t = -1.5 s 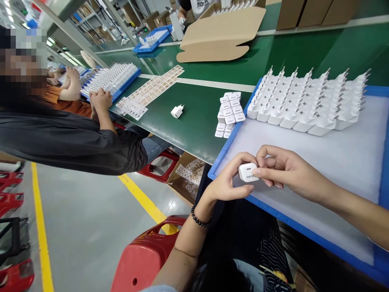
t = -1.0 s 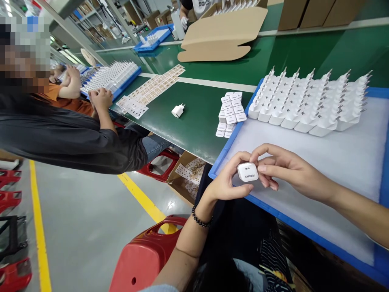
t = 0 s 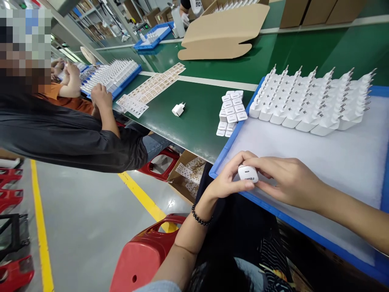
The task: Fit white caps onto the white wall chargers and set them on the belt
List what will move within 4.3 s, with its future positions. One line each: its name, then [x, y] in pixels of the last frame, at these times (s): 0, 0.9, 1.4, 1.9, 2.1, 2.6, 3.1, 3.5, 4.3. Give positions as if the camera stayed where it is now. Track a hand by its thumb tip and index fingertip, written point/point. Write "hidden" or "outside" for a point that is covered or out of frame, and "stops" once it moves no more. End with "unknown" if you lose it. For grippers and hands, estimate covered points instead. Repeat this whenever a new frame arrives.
white wall charger: [248, 174] [249, 177] [251, 176] [251, 175] [251, 176] [252, 177] [254, 177] [255, 174] [256, 168]
left hand: [258, 189]/[256, 172] [260, 190]/[257, 173] [248, 192]/[257, 170] [254, 186]/[258, 171] [262, 188]/[261, 173] [257, 170]/[260, 174] [260, 189]/[260, 175] [257, 170]/[257, 171] [254, 172]/[259, 164]
right hand: [253, 175]/[244, 170] [255, 180]/[247, 179] [252, 180]/[244, 175] [252, 179]/[250, 180] [256, 178]/[252, 181] [257, 179]/[253, 181] [256, 181]/[253, 181] [254, 180]/[252, 177] [253, 180]/[250, 169]

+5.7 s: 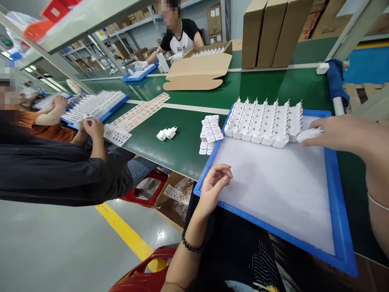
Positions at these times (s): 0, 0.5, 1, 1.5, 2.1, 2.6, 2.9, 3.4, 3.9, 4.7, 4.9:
white wall charger: [309, 135] [290, 145] [294, 145] stops
clear plastic sheet of white caps: hidden hidden hidden [207, 146] [249, 163] [242, 165] [257, 153] [240, 162] [247, 155] [245, 181] [244, 183]
left hand: [228, 176]/[229, 169] [198, 159]/[199, 155] [194, 141]/[195, 129] [212, 144]/[214, 140] [243, 182]/[250, 173] [238, 170]/[245, 173] [208, 166]/[212, 169] [249, 177]/[243, 186] [232, 172]/[225, 187] [235, 178]/[239, 166] [234, 180]/[242, 187]
right hand: [296, 136]/[309, 132] [288, 138]/[298, 129] [269, 159]/[275, 156] [264, 166]/[263, 159] [241, 169]/[240, 165] [234, 184]/[239, 183] [248, 156]/[250, 157] [233, 176]/[239, 175] [240, 164]/[242, 156] [229, 178]/[243, 186] [229, 183]/[238, 189]

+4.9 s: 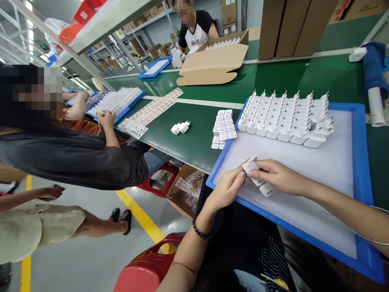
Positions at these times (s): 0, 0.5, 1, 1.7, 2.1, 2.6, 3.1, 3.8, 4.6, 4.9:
clear plastic sheet of white caps: [257, 176] [267, 170] [259, 166] [263, 169] [261, 165] [258, 180] [259, 184] [259, 181] [258, 175] [256, 176]
left hand: [246, 172]/[254, 181] [234, 164]/[229, 162] [239, 163]/[241, 180] [240, 164]/[253, 184] [244, 167]/[243, 154] [244, 168]/[247, 158] [253, 171]/[256, 164] [232, 159]/[239, 171] [253, 173]/[256, 159] [247, 169]/[251, 157]
right hand: [242, 174]/[251, 182] [255, 155]/[263, 165] [248, 165]/[254, 174] [252, 161]/[257, 171] [259, 166]/[264, 171] [243, 173]/[245, 175] [246, 172]/[244, 177] [247, 167]/[250, 170] [246, 171]/[252, 171] [244, 174]/[249, 172]

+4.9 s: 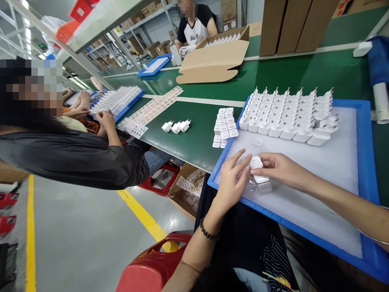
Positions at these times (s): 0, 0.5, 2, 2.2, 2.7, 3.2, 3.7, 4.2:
clear plastic sheet of white caps: [259, 174] [265, 177] [260, 172] [259, 173] [255, 170] [257, 168] [256, 168] [252, 169]
left hand: [250, 168]/[253, 156] [253, 169]/[256, 160] [254, 170]/[258, 168] [255, 170]/[259, 175] [218, 158]/[223, 170] [244, 165]/[246, 164] [254, 169]/[255, 169] [234, 159]/[237, 173]
right hand: [246, 172]/[252, 171] [252, 177]/[253, 178] [250, 175]/[241, 156] [252, 176]/[238, 160] [250, 172]/[244, 160] [250, 165]/[255, 151] [251, 170]/[246, 158] [253, 170]/[246, 153]

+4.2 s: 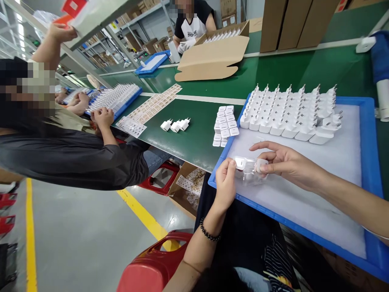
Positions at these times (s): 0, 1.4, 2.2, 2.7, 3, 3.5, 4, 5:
clear plastic sheet of white caps: [253, 169] [258, 166] [255, 168] [255, 165] [255, 167] [250, 165] [253, 168] [236, 176]
left hand: [235, 159]/[238, 172] [249, 165]/[251, 163] [234, 163]/[231, 152] [239, 162]/[242, 159] [254, 167]/[256, 157] [242, 160]/[245, 155] [260, 170]/[257, 161] [229, 159]/[232, 150]
right hand: [255, 170]/[248, 152] [266, 167]/[254, 156] [257, 159]/[256, 148] [252, 165]/[252, 146] [251, 164]/[246, 150] [250, 171]/[256, 173] [252, 173]/[260, 178] [258, 170]/[254, 169]

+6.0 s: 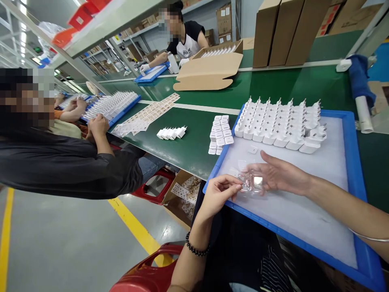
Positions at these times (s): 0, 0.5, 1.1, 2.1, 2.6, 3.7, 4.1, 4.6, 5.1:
clear plastic sheet of white caps: [250, 182] [239, 178] [252, 184] [245, 185] [240, 186] [241, 188] [237, 182] [238, 182] [240, 179]
left hand: [244, 186]/[241, 186] [234, 175]/[226, 164] [237, 177]/[239, 177] [246, 182]/[242, 173] [248, 187]/[240, 172] [243, 181]/[240, 173] [247, 192]/[238, 167] [248, 193]/[241, 168] [251, 187]/[241, 167]
right hand: [253, 158]/[245, 179] [247, 176]/[241, 173] [254, 170]/[251, 177] [248, 185]/[249, 184] [246, 186]/[241, 181] [245, 193]/[234, 184] [246, 191]/[234, 180] [243, 190]/[233, 177] [246, 184]/[234, 169]

